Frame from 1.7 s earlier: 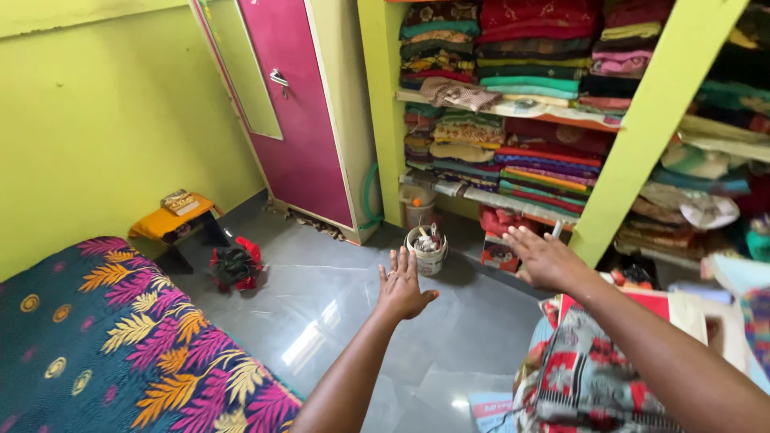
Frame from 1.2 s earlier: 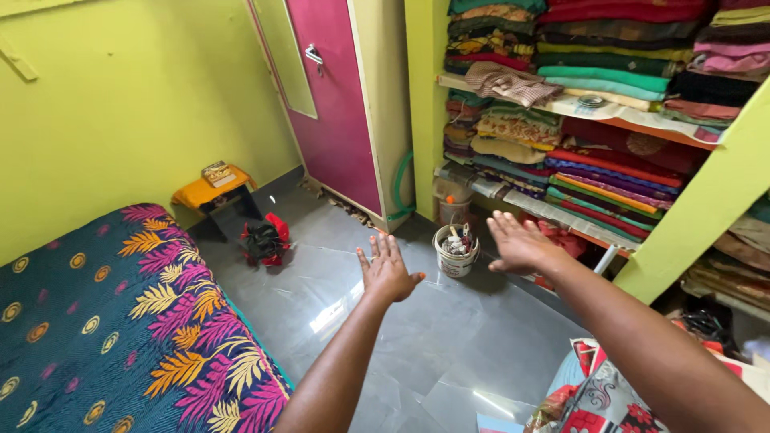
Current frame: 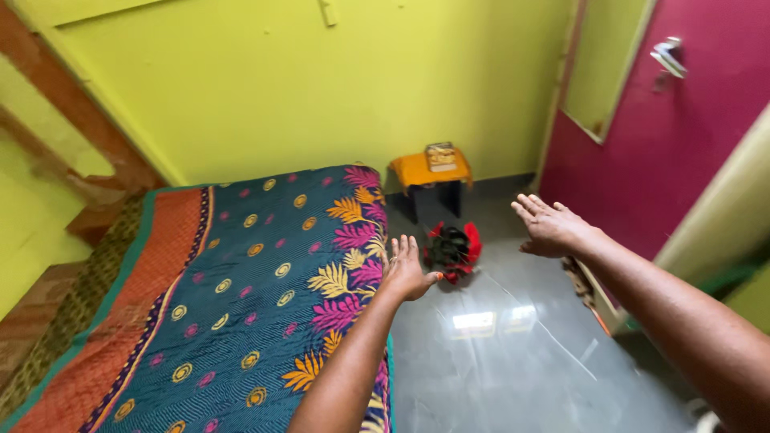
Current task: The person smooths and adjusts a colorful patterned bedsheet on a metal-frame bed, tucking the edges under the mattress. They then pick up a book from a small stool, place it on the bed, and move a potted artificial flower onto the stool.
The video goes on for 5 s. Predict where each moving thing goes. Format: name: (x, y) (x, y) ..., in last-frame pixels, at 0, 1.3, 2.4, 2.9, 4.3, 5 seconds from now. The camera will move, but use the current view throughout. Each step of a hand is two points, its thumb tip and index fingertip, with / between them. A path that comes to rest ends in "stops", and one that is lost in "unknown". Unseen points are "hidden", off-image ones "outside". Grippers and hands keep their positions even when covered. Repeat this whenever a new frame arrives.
teal patterned bedsheet: (223, 313) (223, 313) (223, 313) (230, 225) (232, 228) (219, 237)
left hand: (441, 277)/(408, 235) (339, 136)/(312, 131) (286, 169)/(266, 173) (292, 173)/(272, 177) (268, 170)/(245, 174) (257, 177)/(243, 181)
right hand: (524, 251)/(516, 203) (378, 115)/(367, 100) (301, 154)/(289, 150) (287, 172)/(280, 167) (242, 178)/(248, 179) (226, 182)/(229, 181)

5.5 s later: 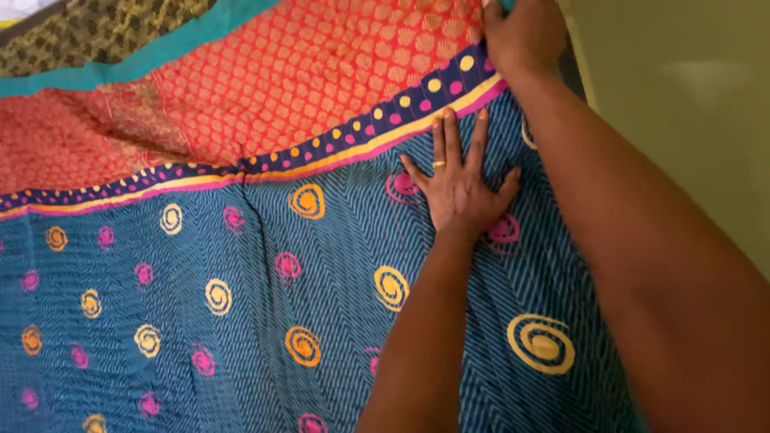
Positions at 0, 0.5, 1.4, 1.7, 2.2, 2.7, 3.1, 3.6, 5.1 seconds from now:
teal patterned bedsheet: (271, 247) (277, 249) (251, 326) (223, 363) outside outside outside outside outside
left hand: (519, 173)/(481, 110) (518, 182)/(489, 129) (501, 359)/(487, 310) outside outside outside outside outside outside
right hand: (490, 4)/outside (541, 11)/outside (519, 368)/(540, 315) outside outside outside outside outside outside

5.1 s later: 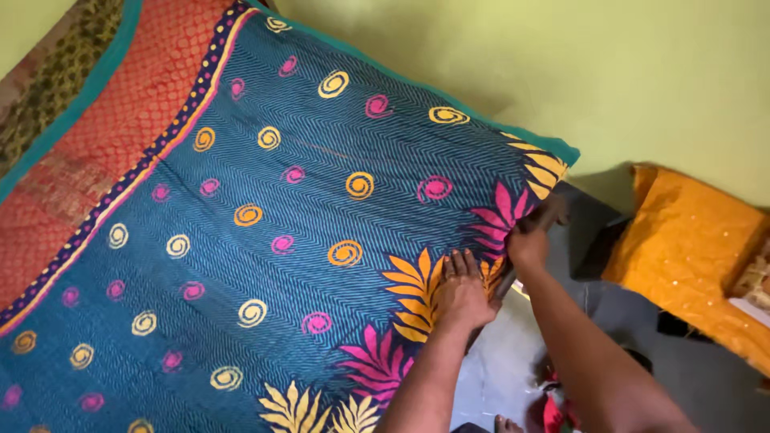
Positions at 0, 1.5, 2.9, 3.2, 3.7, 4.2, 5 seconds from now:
teal patterned bedsheet: (235, 241) (139, 349) outside outside outside outside outside
left hand: (495, 303)/(464, 252) outside/(330, 397) outside outside outside outside outside
right hand: (515, 226)/(518, 225) (377, 350)/(374, 321) outside outside outside outside outside

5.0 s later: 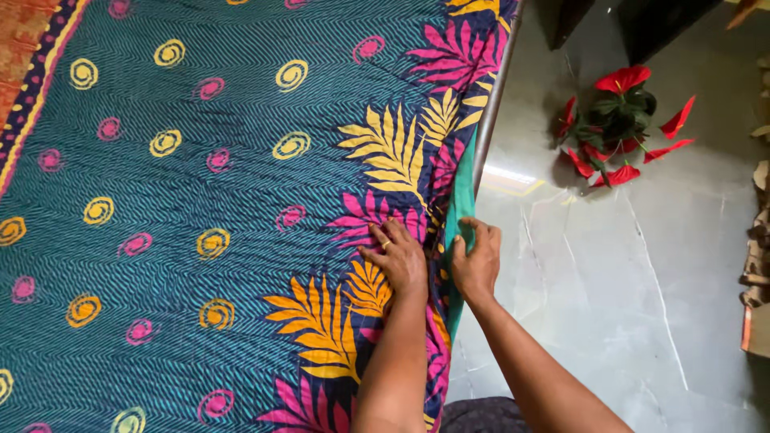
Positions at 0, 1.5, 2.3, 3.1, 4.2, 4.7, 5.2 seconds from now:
teal patterned bedsheet: (223, 216) (138, 271) outside outside outside outside outside
left hand: (404, 237)/(391, 217) (368, 344)/(344, 311) outside outside outside outside outside
right hand: (459, 237)/(466, 219) (424, 288)/(387, 296) outside outside outside outside outside

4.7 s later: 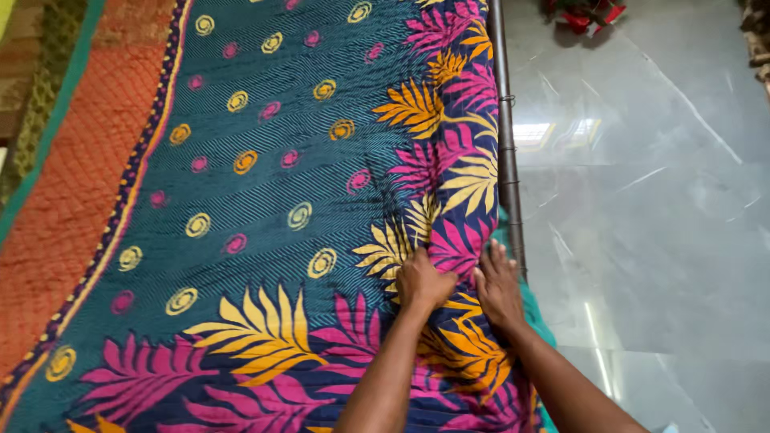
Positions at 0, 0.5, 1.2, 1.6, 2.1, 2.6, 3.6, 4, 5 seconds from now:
teal patterned bedsheet: (265, 204) (245, 191) (231, 221) (224, 235) (223, 224) (225, 214) (318, 255) (340, 240) (354, 249)
left hand: (450, 272)/(423, 256) (472, 286)/(445, 255) (453, 371)/(439, 331) (495, 432)/(444, 372) (478, 420)/(449, 368) outside/(472, 401) outside/(514, 409) outside/(513, 426) outside
right hand: (476, 271)/(484, 248) (439, 296)/(424, 294) (475, 383)/(470, 365) (485, 403)/(478, 383) (488, 397)/(488, 374) (504, 415)/(493, 398) outside outside outside

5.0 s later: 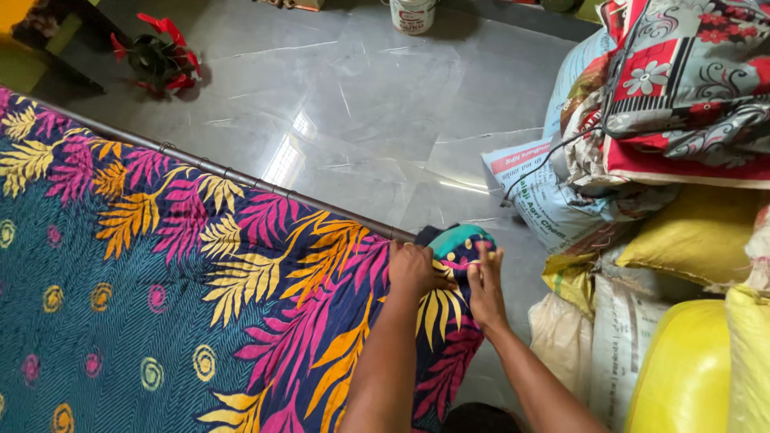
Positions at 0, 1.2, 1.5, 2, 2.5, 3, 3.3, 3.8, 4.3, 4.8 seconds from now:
teal patterned bedsheet: (199, 289) (145, 306) (141, 314) (158, 320) (165, 339) (161, 355) (140, 367) (134, 372) (92, 421) (111, 428)
left hand: (457, 288)/(423, 257) (379, 279)/(346, 260) (396, 274)/(366, 254) (446, 285)/(417, 254) (442, 293)/(418, 261) (428, 313)/(404, 281) (386, 345)/(347, 316) (393, 348)/(350, 319) (369, 357)/(316, 321) (414, 364)/(369, 326)
right hand: (471, 266)/(483, 241) (453, 259)/(439, 247) (427, 270)/(414, 273) (428, 281)/(417, 287) (470, 285)/(464, 287) (480, 350)/(477, 338) (458, 327)/(431, 314) (466, 316)/(444, 314) (413, 300)/(375, 306) (449, 244)/(445, 234)

